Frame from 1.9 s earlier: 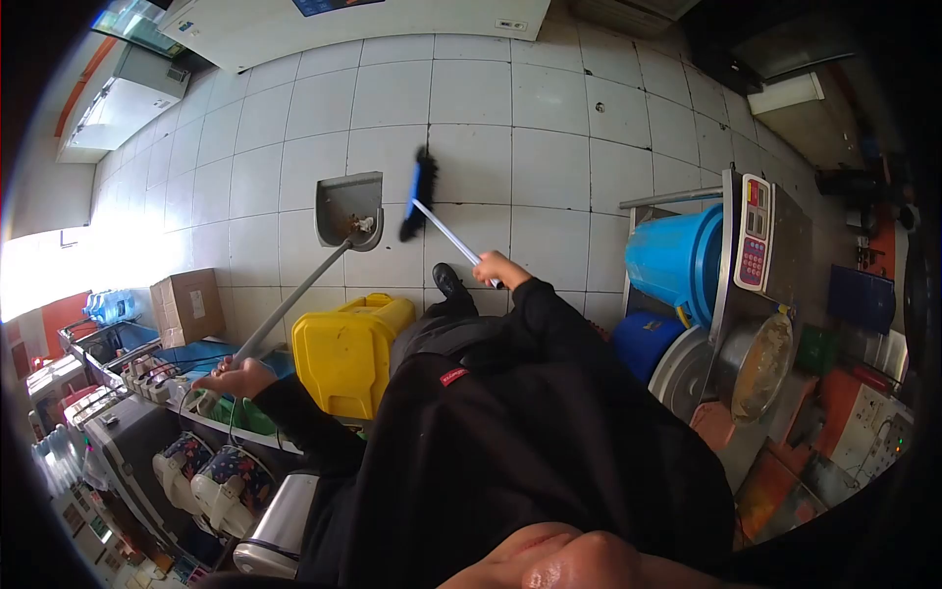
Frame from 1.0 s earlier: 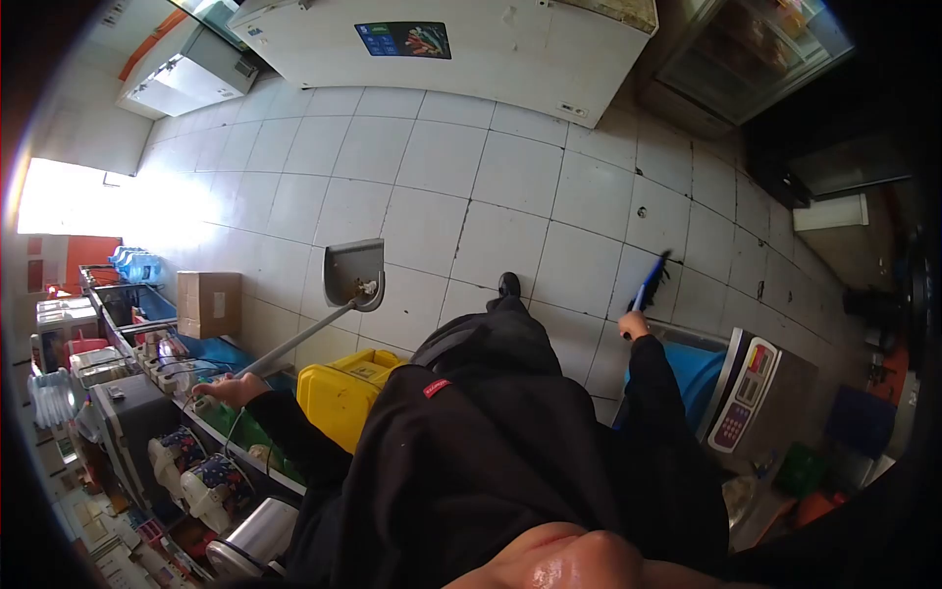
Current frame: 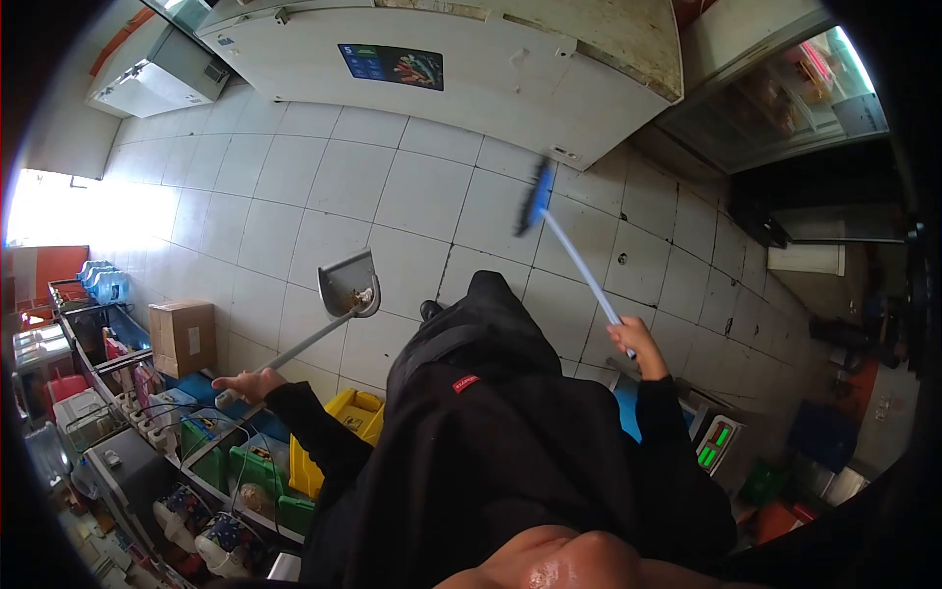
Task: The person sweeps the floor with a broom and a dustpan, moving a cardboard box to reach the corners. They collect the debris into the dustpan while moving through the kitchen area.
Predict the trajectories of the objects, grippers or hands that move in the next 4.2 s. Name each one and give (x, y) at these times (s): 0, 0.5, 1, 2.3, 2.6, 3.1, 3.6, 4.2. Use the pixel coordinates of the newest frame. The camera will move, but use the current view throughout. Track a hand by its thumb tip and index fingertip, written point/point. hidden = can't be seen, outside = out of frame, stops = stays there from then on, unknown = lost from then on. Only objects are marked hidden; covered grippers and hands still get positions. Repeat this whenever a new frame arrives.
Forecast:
blue broom with black bristles and grey handle: (539, 202) (632, 188) (412, 100) (221, 93) (186, 122) (319, 211) (353, 208) (200, 205)
grey long-handled dustpan: (350, 286) (355, 175) (324, 185) (209, 192) (210, 212) (297, 270) (406, 176) (396, 211)
left hand: (214, 385)/(240, 376) (189, 312)/(222, 302) (213, 379)/(237, 362) (149, 326)/(171, 318) (203, 311)/(225, 300) (470, 212)/(461, 224) (552, 81)/(543, 103) (548, 109)/(573, 103)
right hand: (608, 326)/(609, 328) (611, 218)/(614, 220) (434, 129)/(433, 133) (267, 85)/(268, 86) (263, 75)/(261, 77) (298, 101)/(302, 101) (306, 128)/(304, 130) (222, 152)/(221, 151)

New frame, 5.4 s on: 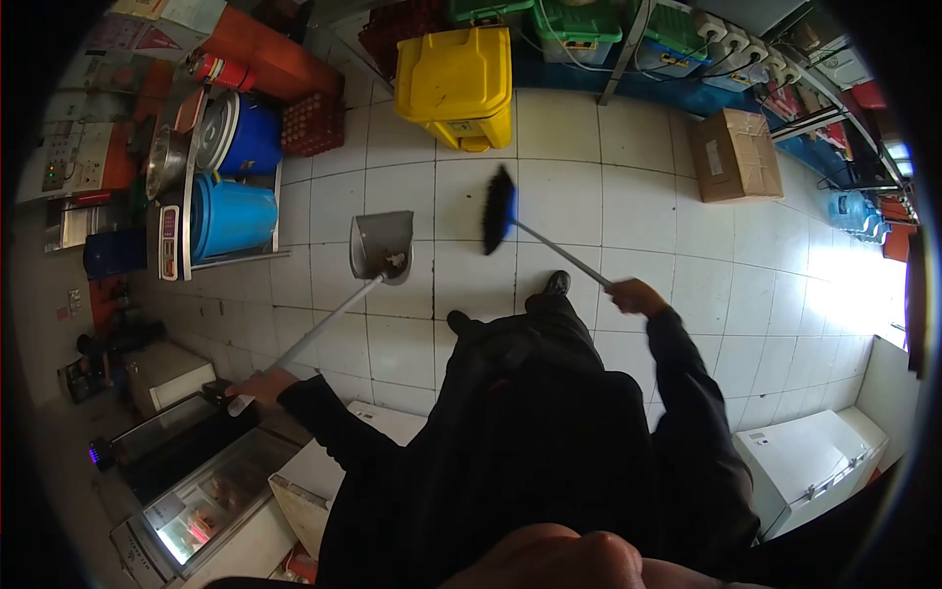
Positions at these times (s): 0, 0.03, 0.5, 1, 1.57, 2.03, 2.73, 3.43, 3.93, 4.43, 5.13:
blue broom with black bristles and grey handle: (505, 214) (523, 213) (654, 205) (503, 94) (594, 172) (521, 70) (701, 156) (676, 67) (724, 106) (734, 216) (725, 187)
grey long-handled dustpan: (383, 247) (388, 249) (427, 233) (409, 148) (397, 126) (446, 150) (576, 122) (628, 96) (636, 86) (648, 87) (653, 87)
left hand: (233, 390)/(243, 380) (238, 386)/(246, 376) (256, 288)/(285, 285) (267, 186)/(284, 195) (274, 162)/(295, 167) (311, 157)/(330, 170) (443, 87)/(456, 110) (539, 60)/(539, 76) (571, 46)/(562, 59) (592, 48)/(580, 56) (601, 70)/(595, 68)
right hand: (613, 288)/(612, 294) (631, 293)/(631, 299) (683, 297)/(690, 302) (534, 174)/(534, 178) (597, 235)/(593, 237) (579, 144)/(573, 141) (722, 230)/(718, 232) (682, 108)/(680, 113) (725, 170)/(727, 176) (707, 249)/(705, 251) (699, 234)/(696, 241)

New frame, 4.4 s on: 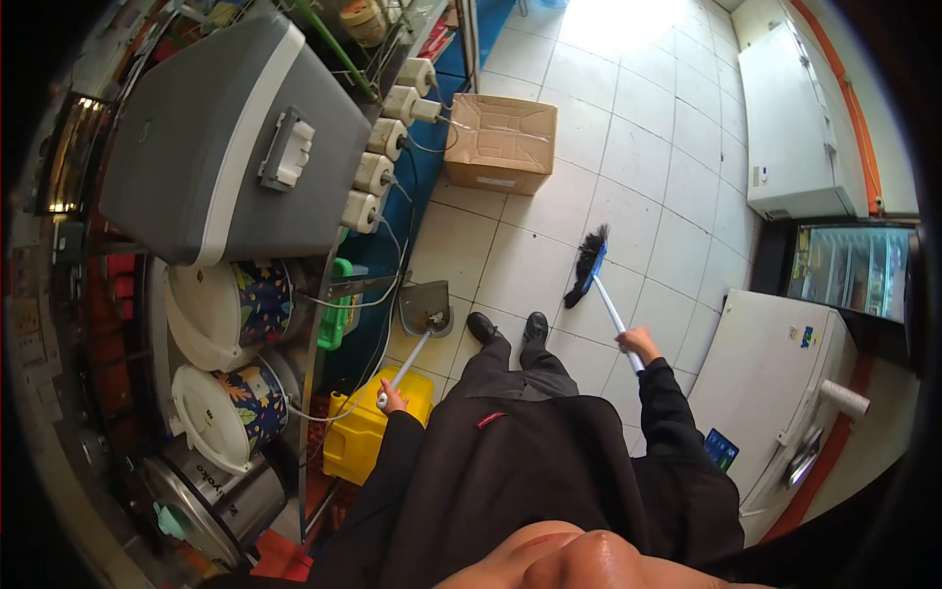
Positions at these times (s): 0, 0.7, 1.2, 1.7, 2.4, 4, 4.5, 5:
blue broom with black bristles and grey handle: (592, 268) (555, 265) (588, 194) (608, 173) (560, 152) (556, 71) (532, 64) (524, 62)
grey long-handled dustpan: (425, 308) (431, 315) (454, 319) (502, 279) hidden (527, 291) (588, 219) (578, 220)
left hand: (383, 377)/(387, 381) (414, 385)/(408, 383) (433, 386)/(428, 381) (494, 305)/(485, 303) (535, 280)/(525, 281) (569, 305)/(566, 316) (630, 272)/(632, 285) (631, 267)/(622, 291)
right hand: (617, 337)/(617, 339) (602, 347)/(606, 347) (650, 261)/(650, 264) (677, 187)/(676, 189) (648, 184)/(643, 183) (607, 30)/(611, 34) outside outside

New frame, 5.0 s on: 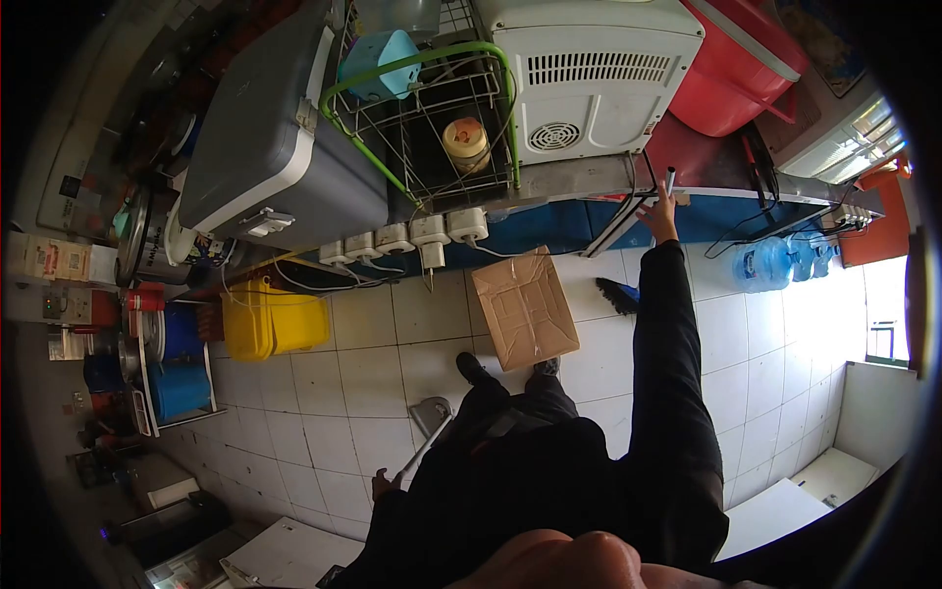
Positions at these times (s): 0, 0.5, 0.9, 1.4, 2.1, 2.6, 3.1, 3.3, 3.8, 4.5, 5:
brown cardboard box: (524, 308) (524, 308) (524, 308) (524, 308) (524, 306) (516, 308) (515, 310) (524, 308) (487, 348) (477, 348) (444, 348)
left hand: (400, 473)/(384, 470) (377, 467)/(356, 465) (390, 436)/(374, 430) (477, 377)/(471, 373) (474, 278)/(466, 267) (489, 279)/(476, 266) (481, 277)/(470, 273) (476, 280)/(469, 278) (447, 373)/(442, 377) (432, 375)/(434, 380) (380, 363)/(383, 368)
right hand: (661, 182)/(667, 191) (651, 214)/(678, 214) (603, 219)/(612, 203) (587, 182)/(607, 192) (553, 201)/(568, 197) (594, 190)/(603, 179) (548, 270)/(557, 266) (526, 263)/(530, 269) (459, 327)/(458, 314) (423, 374)/(432, 362) (456, 314)/(468, 312)

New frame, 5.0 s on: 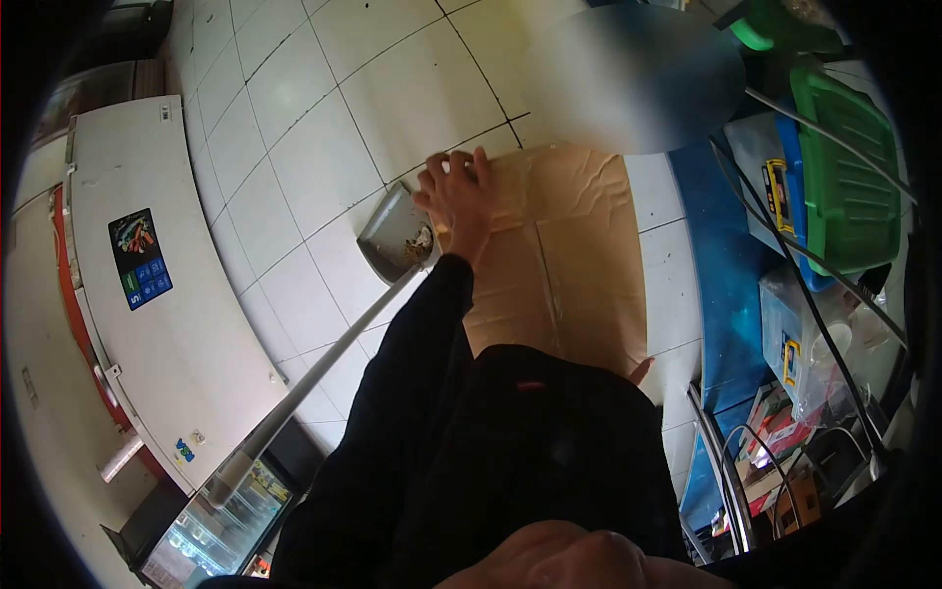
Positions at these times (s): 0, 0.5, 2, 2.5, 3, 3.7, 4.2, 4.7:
blue broom with black bristles and grey handle: (670, 496) (670, 496) (670, 496) (670, 496) (640, 520) (622, 182) (634, 466) (731, 463)
grey long-handled dustpan: (397, 236) (397, 236) (397, 236) (397, 236) (397, 236) (396, 252) (393, 269) (392, 287)
brown cardboard box: (552, 258) (545, 140) (544, 26) stops
left hand: (479, 156)/(468, 163) (455, 18)/(444, 31) (506, 430)/(508, 411) (519, 505)/(516, 498) (329, 489)/(273, 465) (285, 475)/(249, 442) (283, 479)/(284, 465) (332, 504)/(329, 489)
right hand: (657, 337)/(652, 336) (642, 189)/(655, 204) (633, 374)/(642, 367) (717, 561)/(710, 558) outside (627, 418)/(614, 429) outside outside

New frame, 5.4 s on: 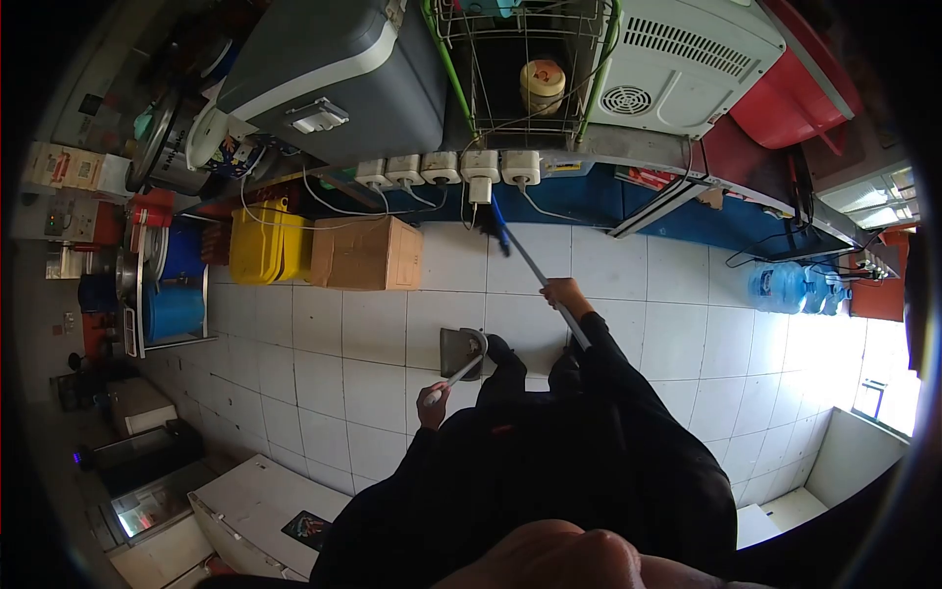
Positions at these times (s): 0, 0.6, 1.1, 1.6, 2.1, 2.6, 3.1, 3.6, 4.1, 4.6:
blue broom with black bristles and grey handle: (500, 224) (574, 238) (583, 205) (577, 266) (430, 291) (400, 303) (402, 305) (496, 306) (427, 208) (477, 206)
left hand: (447, 388)/(442, 385) (460, 398)/(442, 382) (452, 418)/(432, 380) (435, 354)/(428, 342) (468, 303)/(483, 314) (448, 310)/(453, 316) (446, 319)/(452, 322) (435, 345)/(433, 349) (408, 435)/(408, 438) (422, 457)/(425, 458)
right hand: (540, 290)/(540, 290) (622, 322)/(619, 325) (626, 284)/(627, 291) (641, 395)/(640, 395) (663, 465)/(657, 445) (652, 429)/(658, 426) (647, 438)/(657, 433) (622, 420)/(625, 421) (523, 299)/(528, 293) (469, 220)/(472, 213)

